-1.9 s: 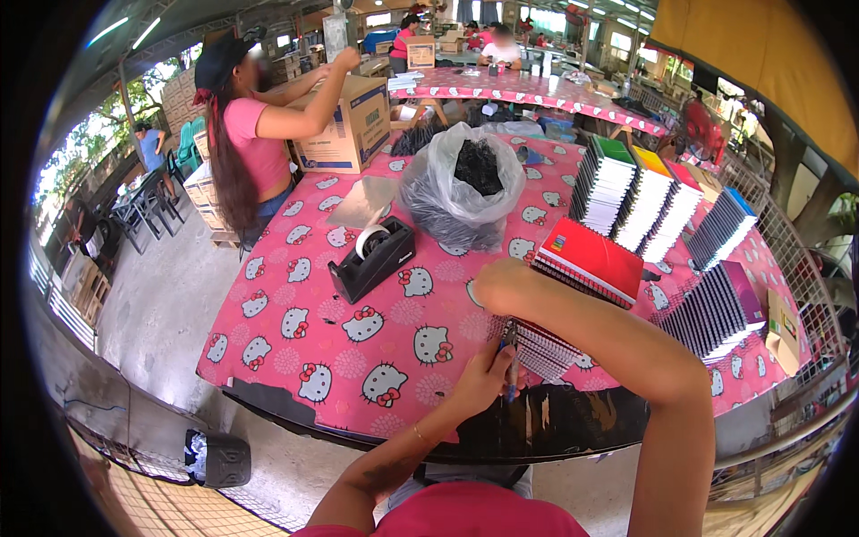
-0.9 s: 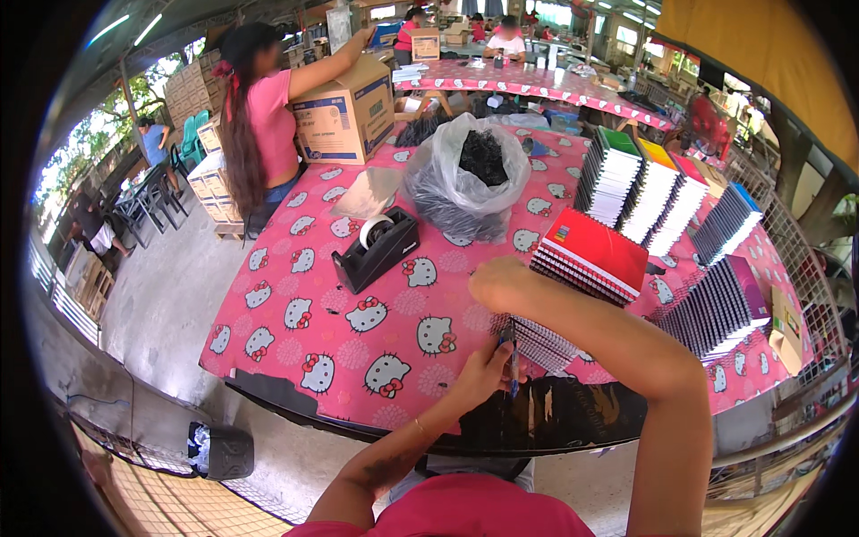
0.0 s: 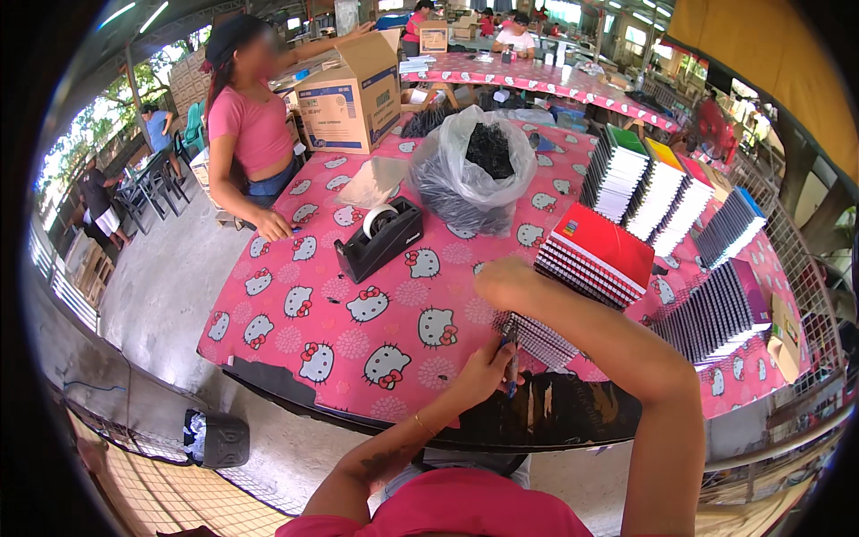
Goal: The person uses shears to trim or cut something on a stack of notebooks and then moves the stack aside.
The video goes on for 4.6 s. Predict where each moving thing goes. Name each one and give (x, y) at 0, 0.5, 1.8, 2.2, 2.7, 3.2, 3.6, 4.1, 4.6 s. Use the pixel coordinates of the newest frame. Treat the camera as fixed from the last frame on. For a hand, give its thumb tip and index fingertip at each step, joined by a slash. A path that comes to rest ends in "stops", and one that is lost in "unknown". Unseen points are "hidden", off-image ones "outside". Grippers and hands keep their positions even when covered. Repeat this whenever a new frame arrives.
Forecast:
blue-handled shears: (510, 349) (509, 350) (506, 359) (501, 354) (501, 355) (501, 356) (503, 360) (500, 362) (419, 327)
left hand: (512, 345)/(516, 350) (508, 345)/(513, 349) (509, 350)/(511, 357) (506, 345)/(508, 352) (504, 343)/(508, 352) (503, 344)/(507, 352) (501, 344)/(508, 354) (498, 345)/(507, 356) (422, 336)/(412, 312)
right hand: (495, 296)/(494, 290) (495, 301)/(491, 294) (494, 311)/(492, 303) (495, 318)/(492, 312) (499, 320)/(493, 315) (496, 321)/(490, 316) (490, 322)/(484, 317) (481, 322)/(477, 317) (534, 214)/(537, 194)

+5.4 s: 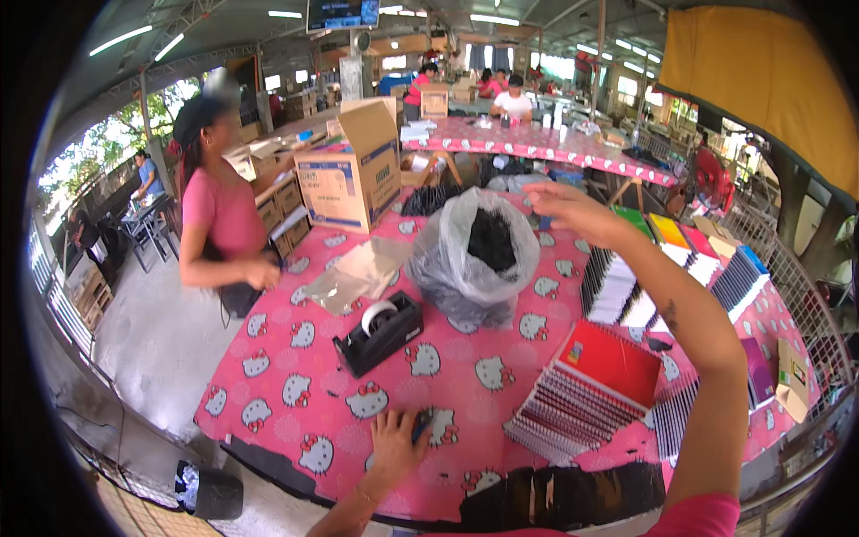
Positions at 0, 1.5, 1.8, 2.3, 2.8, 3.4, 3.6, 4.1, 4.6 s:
blue-handled shears: (421, 424) (529, 406) (521, 409) (517, 408) (521, 420) (510, 416) (521, 422) stops
left hand: (427, 430)/(417, 411) (508, 405)/(527, 397) (526, 419)/(519, 386) (516, 420)/(514, 393) (508, 417)/(520, 407) (512, 418)/(512, 409) (507, 418)/(522, 419) (507, 421)/(523, 419) (503, 426)/(516, 426)
right hand: (535, 203)/(525, 192) (568, 395)/(551, 362) stops

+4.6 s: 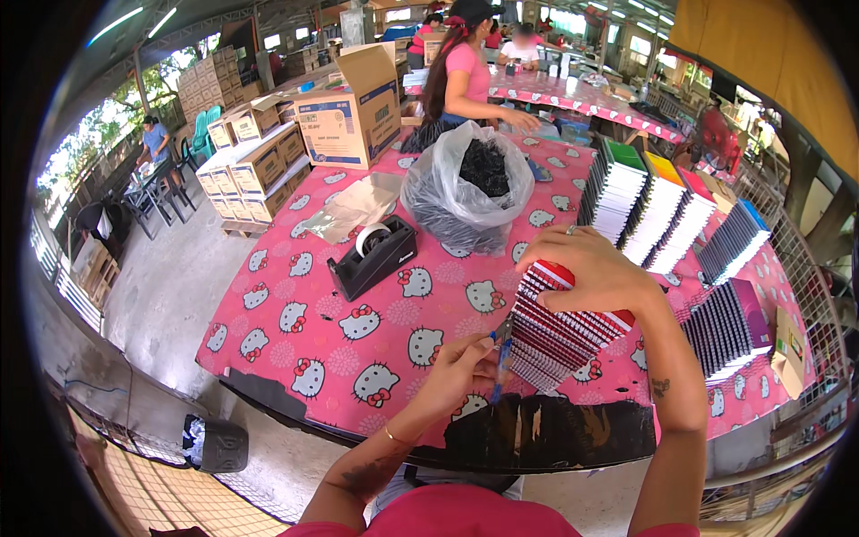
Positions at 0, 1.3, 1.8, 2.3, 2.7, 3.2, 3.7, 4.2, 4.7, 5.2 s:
blue-handled shears: (502, 346) (500, 350) (496, 355) (489, 353) (493, 350) (477, 351) (478, 355) (478, 349) (478, 352) (471, 351)
left hand: (485, 341)/(500, 344) (486, 344)/(500, 348) (485, 349)/(499, 355) (494, 356)/(493, 333) (491, 355)/(493, 332) (474, 359)/(481, 349) (476, 356)/(484, 351) (475, 353)/(485, 346) (474, 357)/(483, 351) (463, 349)/(472, 342)

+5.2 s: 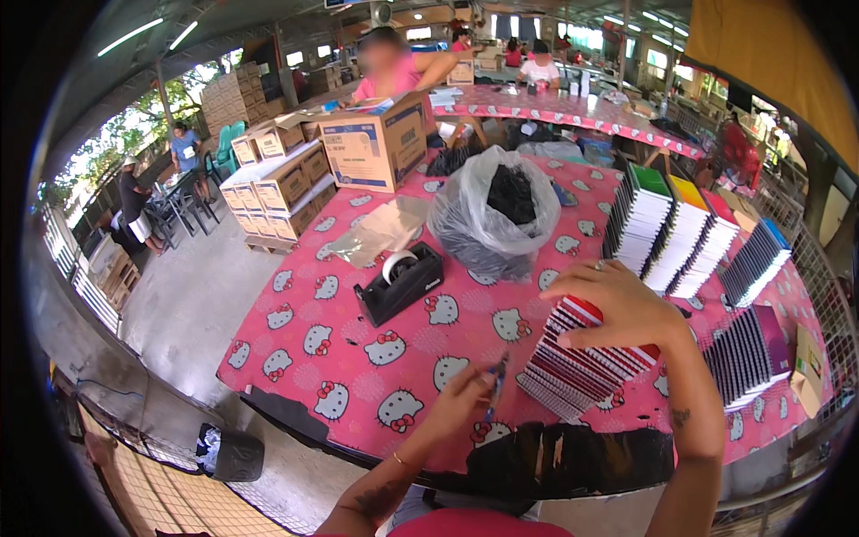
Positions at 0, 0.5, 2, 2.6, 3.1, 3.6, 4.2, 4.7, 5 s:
blue-handled shears: (497, 379) (512, 391) (507, 391) (509, 395) (507, 388) (503, 390) (512, 400) stops
left hand: (488, 377)/(498, 370) (500, 387)/(515, 391) (506, 390)/(508, 385) (503, 384)/(513, 393) (507, 390)/(506, 382) (504, 392)/(501, 389) (500, 392)/(512, 405) (499, 393)/(510, 403) (503, 398)/(503, 400)

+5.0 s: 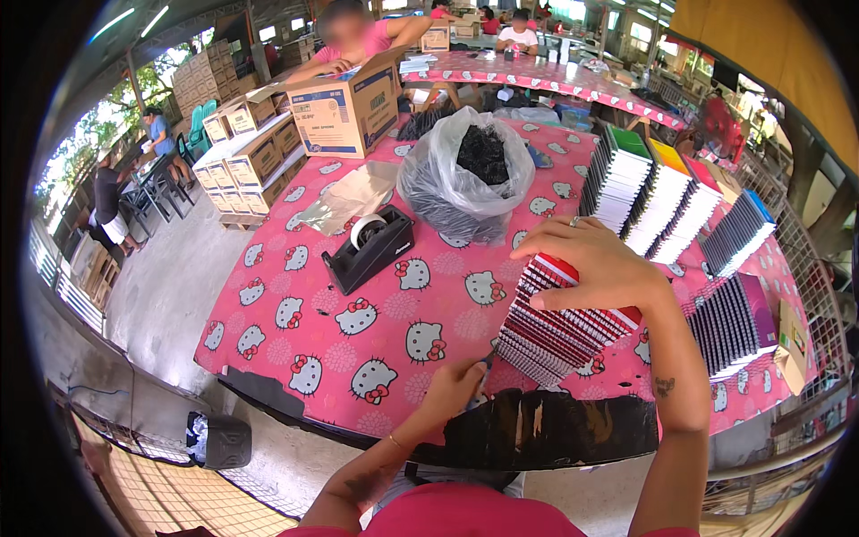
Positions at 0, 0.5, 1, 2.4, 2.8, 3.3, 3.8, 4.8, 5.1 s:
blue-handled shears: (485, 364) (484, 371) (482, 374) (474, 374) (477, 374) (480, 374) (482, 365) (427, 336) (417, 342)
stack of red spiral notebooks: (562, 321) (562, 321) (562, 321) (562, 321) (562, 321) (562, 321) (562, 321) (562, 321) (548, 300)
left hand: (479, 367)/(480, 369) (472, 363)/(483, 374) (471, 365)/(480, 373) (474, 361)/(475, 368) (475, 362)/(477, 373) (472, 361)/(476, 372) (482, 365)/(475, 362) (432, 344)/(426, 325) (504, 353)/(506, 349)

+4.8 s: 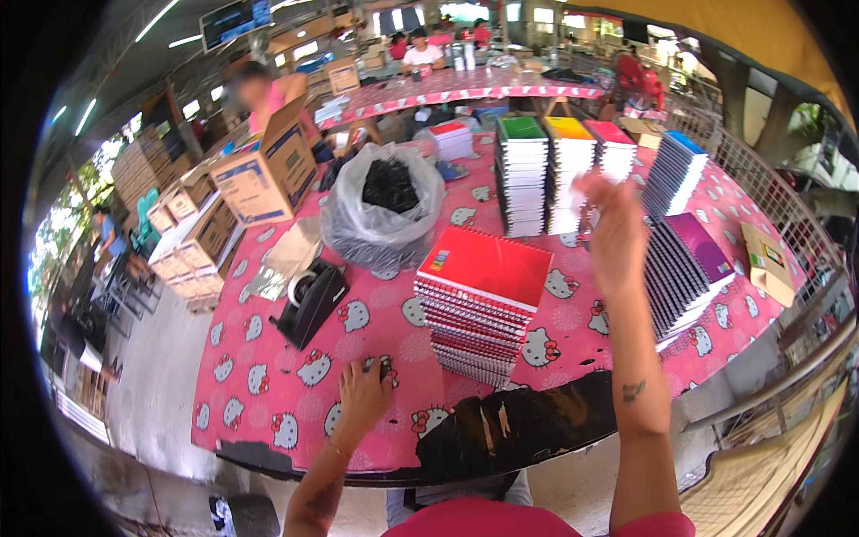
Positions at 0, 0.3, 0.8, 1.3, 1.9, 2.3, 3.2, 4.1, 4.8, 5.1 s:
stack of red spiral notebooks: (481, 306) (482, 305) (486, 300) (492, 274) (468, 272) (491, 264) (501, 229) (491, 221) stops
stack of purple spiral notebooks: (682, 273) (682, 273) (682, 273) (682, 273) (682, 273) (682, 273) (682, 273) (682, 273) (667, 291) (630, 300)
left hand: (386, 374)/(378, 358) (453, 365)/(459, 361) (460, 349)/(464, 350) (459, 312)/(470, 318) (437, 307)/(457, 306) (459, 294)/(479, 297) (468, 248)/(488, 252) (555, 349)/(550, 327) (622, 316)/(612, 320) (591, 333)/(580, 332)
right hand: (624, 184)/(587, 176) (536, 325)/(514, 326) (538, 326)/(520, 323) (538, 320)/(524, 321) (511, 316)/(502, 313) (530, 309)/(521, 307) (532, 266)/(518, 272) (593, 380)/(584, 374) (665, 312)/(649, 314) (631, 317)/(615, 321)

